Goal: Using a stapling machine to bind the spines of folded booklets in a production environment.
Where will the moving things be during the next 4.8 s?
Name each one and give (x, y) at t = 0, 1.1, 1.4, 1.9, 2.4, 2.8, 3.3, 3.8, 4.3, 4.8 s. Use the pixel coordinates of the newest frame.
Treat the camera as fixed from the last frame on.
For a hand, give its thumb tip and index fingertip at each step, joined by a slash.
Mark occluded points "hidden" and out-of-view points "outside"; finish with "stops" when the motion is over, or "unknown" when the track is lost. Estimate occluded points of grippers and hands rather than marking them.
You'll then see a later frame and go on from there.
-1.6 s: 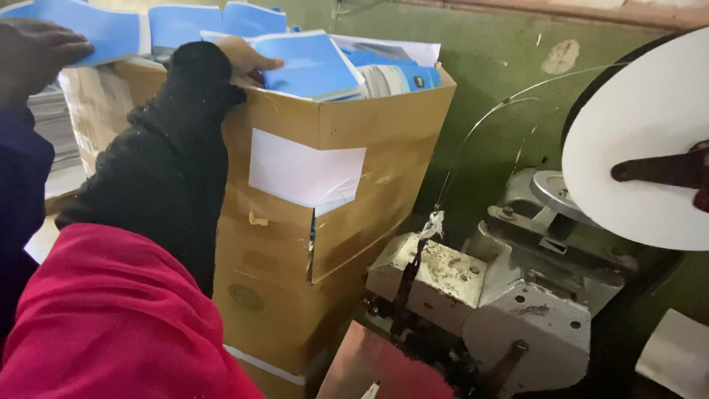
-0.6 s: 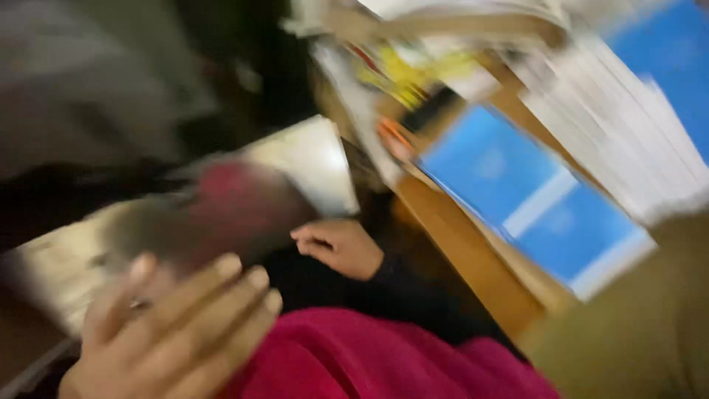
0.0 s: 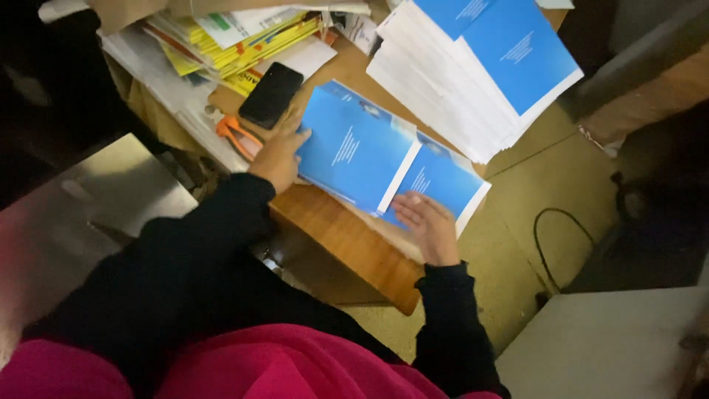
blue booklet with white edge: (357, 147) (349, 222) (318, 248) (99, 315) outside outside outside outside outside (81, 373)
left hand: (300, 153)/(307, 126) (323, 233)/(314, 216) (278, 247)/(271, 250) (70, 357)/(58, 354) outside outside outside outside outside (306, 203)/(320, 179)
right hand: (412, 195)/(408, 189) (344, 231)/(355, 228) (384, 248)/(389, 235) (203, 254)/(223, 270) (89, 161)/(112, 154) outside outside outside (107, 372)/(27, 366) (428, 203)/(448, 190)

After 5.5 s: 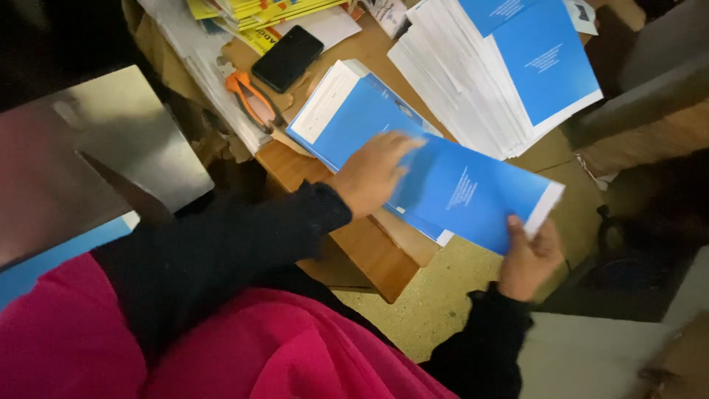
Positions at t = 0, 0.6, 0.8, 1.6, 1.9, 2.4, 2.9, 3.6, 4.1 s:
blue booklet with white edge: (471, 194) (386, 198) (386, 198) (174, 196) (41, 54) outside outside outside (56, 317)
left hand: (406, 171)/(422, 145) (339, 201)/(344, 177) (335, 208)/(338, 182) (40, 261)/(9, 256) outside outside outside outside outside
right hand: (506, 213)/(519, 211) (370, 218)/(390, 200) (371, 222)/(396, 202) (207, 190)/(217, 187) (126, 106)/(157, 138) outside outside outside (68, 271)/(44, 245)

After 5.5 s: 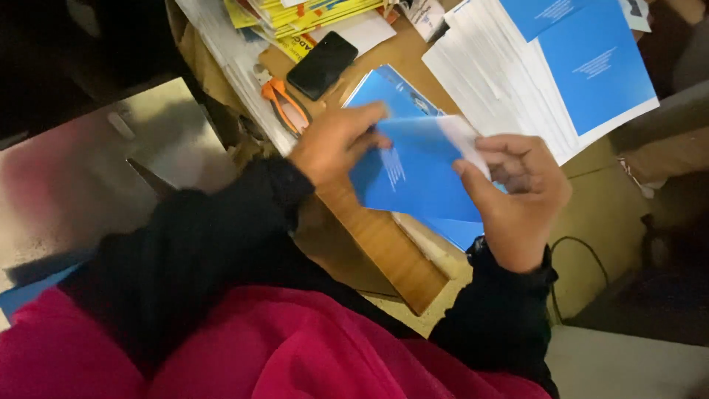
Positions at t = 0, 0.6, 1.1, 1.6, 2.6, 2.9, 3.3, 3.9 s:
blue booklet with white edge: (419, 166) (394, 205) (316, 203) (116, 73) outside (52, 198) (9, 201) (114, 293)
left hand: (385, 138)/(380, 140) (357, 219)/(348, 194) (232, 229)/(214, 231) outside outside outside outside (196, 229)/(213, 212)
right hand: (460, 163)/(480, 148) (381, 223)/(399, 205) (306, 207)/(320, 205) (144, 117)/(159, 121) outside outside outside (191, 230)/(177, 221)

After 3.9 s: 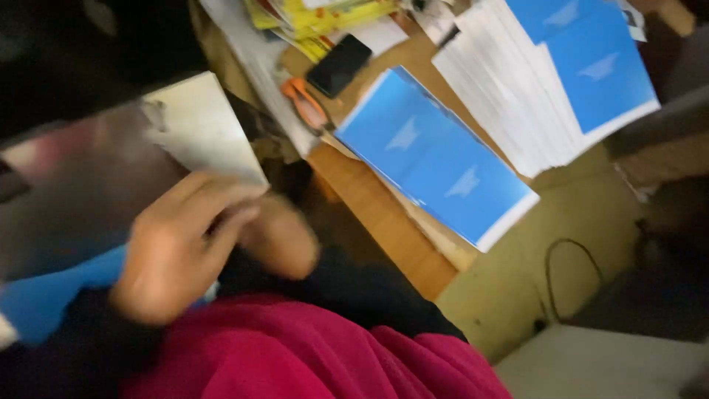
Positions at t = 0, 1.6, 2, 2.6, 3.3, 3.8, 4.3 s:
blue booklet with white edge: (468, 186) (438, 220) (433, 216) (257, 196) (50, 184) outside (33, 213)
left hand: (249, 210)/(265, 193) (396, 213)/(400, 204) (385, 211)/(385, 198) (178, 225)/(166, 210) outside outside outside
right hand: (230, 216)/(217, 208) (426, 231)/(428, 223) (461, 237)/(473, 220) (313, 182)/(327, 184) (116, 124)/(124, 116) outside (7, 173)/outside

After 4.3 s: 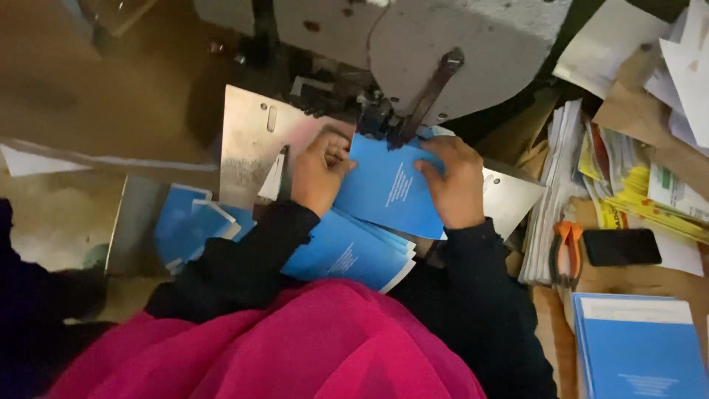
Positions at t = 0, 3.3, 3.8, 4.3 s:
blue booklet with white edge: (640, 352) (640, 352) (626, 364) (630, 354)
left hand: (353, 163)/(346, 156) (686, 361)/outside (614, 328)/(652, 310) (609, 312)/(652, 289)
right hand: (416, 163)/(420, 148) outside/(587, 397) outside outside

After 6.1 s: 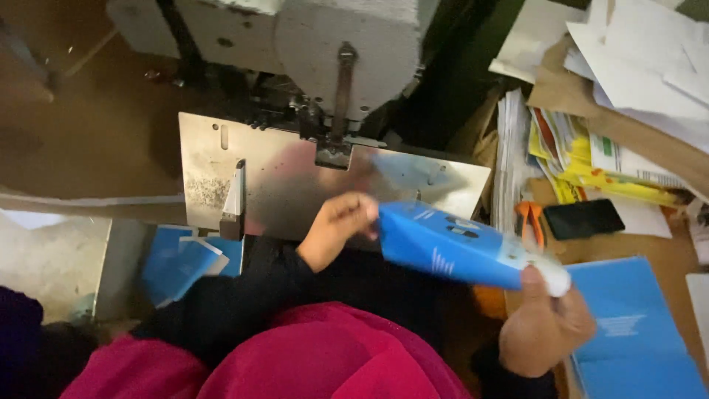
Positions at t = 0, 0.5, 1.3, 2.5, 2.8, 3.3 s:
blue booklet with white edge: (465, 244) (413, 177) (327, 158) (596, 385) (606, 394) (590, 385)
left hand: (374, 211)/(379, 220) (369, 161)/(372, 169) (287, 159)/(287, 153) (569, 384)/(575, 377) (566, 383)/(577, 376) (525, 351)/(528, 340)
right hand: (531, 266)/(541, 268) (480, 187)/(496, 195) (405, 159)/(407, 149) (617, 370)/(622, 355) (636, 376)/(628, 377) (632, 370)/(623, 369)

